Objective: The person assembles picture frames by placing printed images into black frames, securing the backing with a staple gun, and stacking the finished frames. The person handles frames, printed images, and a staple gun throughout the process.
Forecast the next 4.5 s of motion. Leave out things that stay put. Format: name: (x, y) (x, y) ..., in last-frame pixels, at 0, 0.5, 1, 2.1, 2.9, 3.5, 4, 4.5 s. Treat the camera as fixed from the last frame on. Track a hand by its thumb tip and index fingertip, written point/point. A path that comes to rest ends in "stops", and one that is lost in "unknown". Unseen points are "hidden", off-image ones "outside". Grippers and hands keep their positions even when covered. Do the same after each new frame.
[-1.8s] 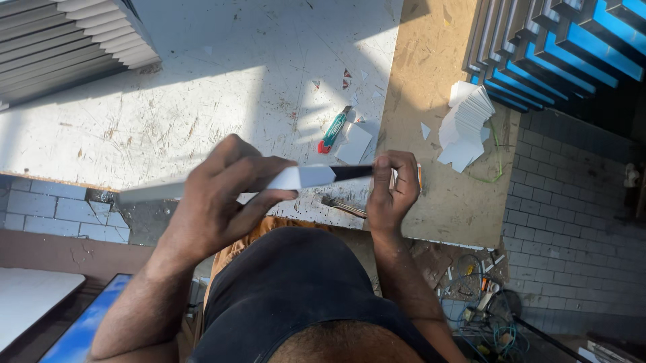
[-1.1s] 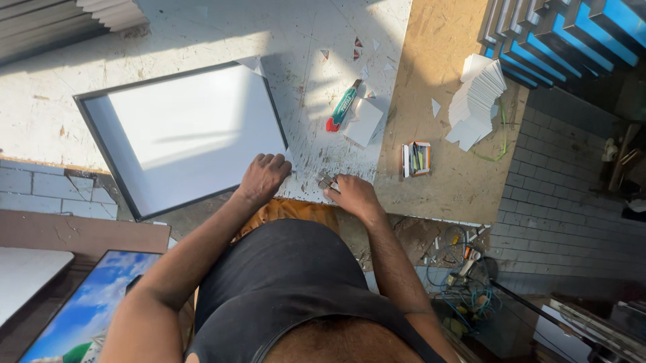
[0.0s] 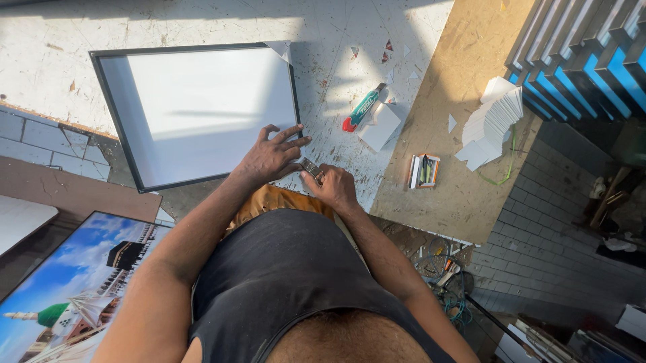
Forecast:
black picture frame with sunset mosque print: (198, 114) (194, 115) (192, 100) (231, 183) (245, 192) (249, 197) (241, 183) (205, 129)
metal stapler: (315, 172) (313, 170) (352, 175) (368, 228) (368, 228) hidden hidden (348, 179)
white paper corner protector: hidden hidden (290, 148) (387, 177) hidden hidden hidden (259, 36)
white paper corner protector: hidden hidden hidden (395, 123) (349, 180) (327, 202) (328, 209) (301, 169)
left hand: (300, 172)/(292, 161) (299, 170)/(290, 158) (173, 182)/(169, 165) (258, 183)/(249, 155) (322, 202)/(299, 187) (316, 221)/(306, 209) (316, 229)/(327, 189) (295, 182)/(291, 170)
right hand: (302, 177)/(319, 182) (302, 174)/(318, 177) (328, 172)/(348, 175) (411, 135)/(412, 132) (350, 185)/(372, 174) (346, 208)/(361, 181) (331, 158)/(324, 177) (329, 184)/(351, 170)

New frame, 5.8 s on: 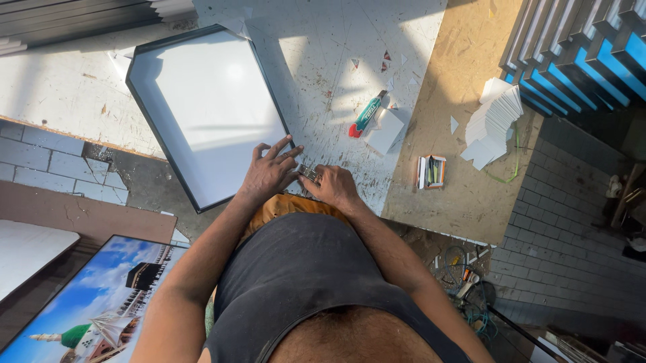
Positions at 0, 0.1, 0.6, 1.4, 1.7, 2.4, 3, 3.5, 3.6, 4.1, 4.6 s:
black picture frame with sunset mosque print: (210, 116) (210, 114) (205, 113) (232, 182) (252, 190) (257, 184) (264, 192) (253, 201) (253, 198) (216, 132) (206, 123)
metal stapler: (313, 176) (313, 176) (348, 184) (354, 204) (354, 204) (354, 204) hidden hidden hidden (344, 179) (326, 182)
white paper corner protector: (238, 28) (238, 26) (231, 30) hidden hidden hidden hidden hidden hidden (165, 96) (114, 82)
white paper corner protector: hidden hidden (290, 167) (350, 147) (387, 190) hidden hidden hidden hidden (326, 75) (276, 60)
white paper corner protector: hidden hidden hidden (391, 120) (401, 117) (367, 187) (329, 191) (343, 232) (346, 230) (314, 144) (302, 155)
left hand: (300, 177)/(291, 169) (299, 178)/(291, 168) (221, 201)/(224, 194) (192, 214)/(159, 194) (276, 206)/(252, 162) (334, 200)/(307, 172) (323, 214)/(308, 196) (331, 253)/(331, 209) (330, 253)/(338, 213) (307, 169)/(299, 148) (303, 168)/(296, 163)
right hand: (302, 179)/(317, 180) (304, 179)/(319, 178) (336, 173)/(354, 180) (388, 139)/(389, 139) (424, 136)/(421, 134) (366, 192)/(382, 179) (354, 209)/(372, 184) (342, 207)/(335, 223) (338, 205)/(338, 221) (329, 176)/(343, 158) (315, 197)/(338, 189)

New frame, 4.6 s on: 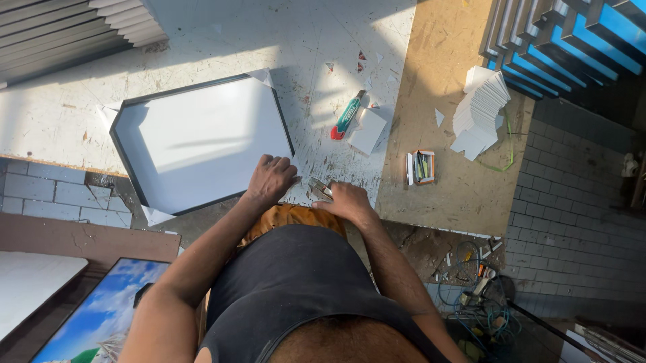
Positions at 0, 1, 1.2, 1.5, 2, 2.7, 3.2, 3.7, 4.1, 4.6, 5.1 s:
black picture frame with sunset mosque print: (200, 144) (198, 141) (199, 137) (202, 132) (210, 134) (206, 171) (159, 303) outside outside outside outside
metal stapler: (324, 192) (311, 186) (309, 185) (307, 185) (306, 182) (343, 193) (377, 275) stops
white paper corner protector: (109, 114) (112, 117) (110, 114) (109, 115) (110, 116) (109, 127) (94, 158) (75, 198) (54, 241) outside outside
white paper corner protector: (262, 77) (259, 73) (261, 70) (265, 67) (267, 67) (260, 110) (261, 293) (159, 323) outside outside outside
white paper corner protector: (297, 166) hidden hidden hidden hidden (288, 176) (311, 184) (348, 126) outside outside outside
left hand: (298, 180)/(291, 175) (301, 186)/(293, 178) (300, 187)/(292, 178) (299, 185)/(291, 175) (297, 184)/(289, 173) (280, 195)/(269, 180) (263, 216)/(252, 206) (32, 295)/outside outside outside outside
right hand: (313, 207)/(337, 197) (302, 191)/(316, 193) (302, 191)/(316, 192) (302, 191)/(317, 193) (299, 190)/(316, 191) (330, 195)/(348, 193) (326, 208)/(340, 174) (313, 223)/(315, 198) (234, 86)/(239, 51) (177, 94)/(204, 30) (190, 109)/(204, 76)

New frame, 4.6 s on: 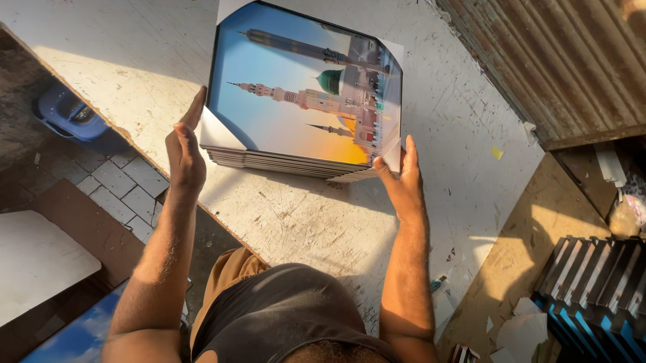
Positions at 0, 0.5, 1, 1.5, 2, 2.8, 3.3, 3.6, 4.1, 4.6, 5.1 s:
black picture frame with sunset mosque print: (305, 89) (303, 77) (377, 49) stops
black picture frame with blue clock tower print: hidden hidden hidden hidden hidden outside outside (476, 284) (363, 272) (372, 271) (406, 284)
white paper corner protector: (217, 133) (207, 120) (192, 75) hidden hidden hidden hidden hidden hidden hidden hidden
white paper corner protector: (390, 157) (388, 150) (506, 139) stops
white paper corner protector: (395, 52) (393, 43) (417, 7) hidden hidden hidden hidden hidden hidden hidden hidden
white paper corner protector: hidden hidden hidden hidden hidden hidden hidden hidden (417, 256) (394, 262) (496, 306)
left hand: (180, 126)/(203, 89) (160, 122)/(209, 79) (178, 106)/(202, 118) (312, 215)/(304, 185) (342, 252)/(341, 221) (346, 249)/(345, 218) (318, 248)/(313, 221) (344, 212)/(348, 188) (311, 261)/(322, 238) (321, 263)/(344, 240) (428, 304)/(452, 273)
right hand: (377, 155)/(402, 133) (359, 164)/(381, 152) (349, 188)/(379, 161) (457, 257)/(467, 246) outside outside outside outside (394, 273)/(409, 259) (391, 261)/(395, 265) (510, 338)/(518, 329)

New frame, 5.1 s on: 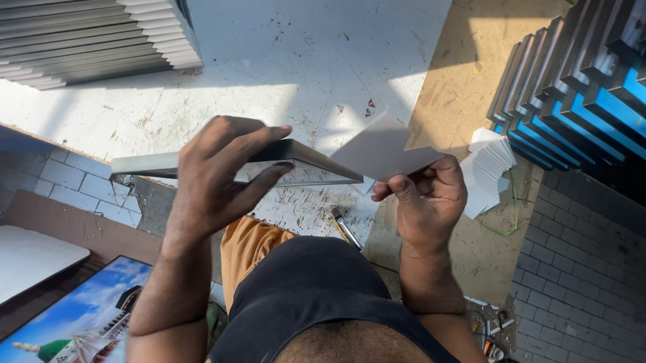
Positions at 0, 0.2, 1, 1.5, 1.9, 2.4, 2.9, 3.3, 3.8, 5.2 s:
black picture frame with blue clock tower print: (242, 161) (253, 167) (262, 177) (268, 175) (223, 144) (228, 142) (231, 148) (233, 147) (233, 155) (227, 206)
metal stapler: (346, 229) (346, 229) (346, 229) (346, 229) (341, 204) (345, 215) (329, 202) (326, 201) (330, 207) (336, 231)
white paper corner protector: (384, 151) (323, 164) (320, 182) (333, 200) (287, 152) (302, 184) (304, 187) (306, 190) (309, 193) (344, 194)
left hand: (289, 174)/(280, 131) (314, 191)/(297, 135) (311, 195)/(309, 179) (323, 206)/(334, 173) (273, 172)/(269, 151) (305, 196)/(301, 190) (314, 204)/(306, 197) (314, 204)/(307, 197) (306, 209)/(298, 195) (256, 220)/(245, 190)
right hand: (399, 175)/(408, 163) (345, 172)/(364, 159) (336, 198)/(351, 173) (320, 168)/(318, 188) (324, 207)/(347, 194) (334, 215)/(349, 212) (322, 213)/(344, 214) (316, 209)/(336, 213) (322, 219)/(337, 218) (388, 173)/(391, 171)

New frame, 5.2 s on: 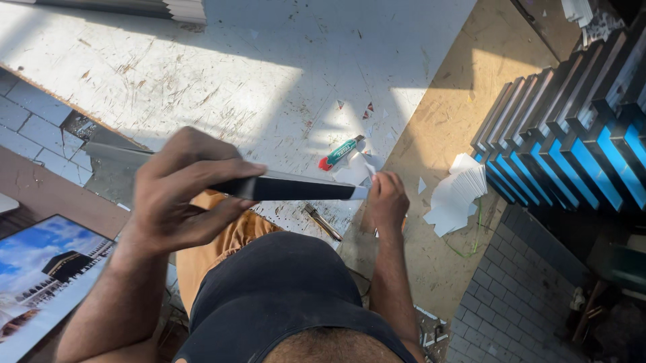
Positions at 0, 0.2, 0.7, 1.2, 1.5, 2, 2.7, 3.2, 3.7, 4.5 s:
black picture frame with blue clock tower print: (232, 179) (243, 168) (234, 174) (241, 163) (245, 155) (241, 164) (253, 161) (224, 116) (198, 113) (206, 122)
metal stapler: (323, 223) (323, 223) (323, 223) (323, 223) (323, 223) (323, 223) (323, 223) (323, 223) (331, 191) (308, 181)
white paper corner protector: (359, 193) (365, 201) (363, 205) (366, 194) hidden hidden hidden (353, 115) (280, 72) (289, 81)
white paper corner protector: (367, 166) (398, 158) (359, 164) (399, 152) (395, 191) (346, 185) (331, 205) (300, 139) (287, 162) hidden
left hand: (259, 201)/(257, 167) (306, 196)/(310, 165) (246, 191)/(242, 160) (248, 175)/(240, 143) (335, 206)/(329, 149) (334, 189)/(314, 171) (317, 224)/(325, 182) (288, 160)/(286, 133) (286, 177)/(282, 171) (294, 186)/(289, 175)
right hand: (376, 176)/(378, 174) (420, 173)/(417, 171) (358, 175)/(365, 173) (407, 167)/(407, 168) (412, 208)/(425, 196) (362, 189)/(375, 177) (330, 178)/(326, 199) (334, 186)/(346, 182) (314, 205)/(329, 211) (295, 195)/(311, 202)

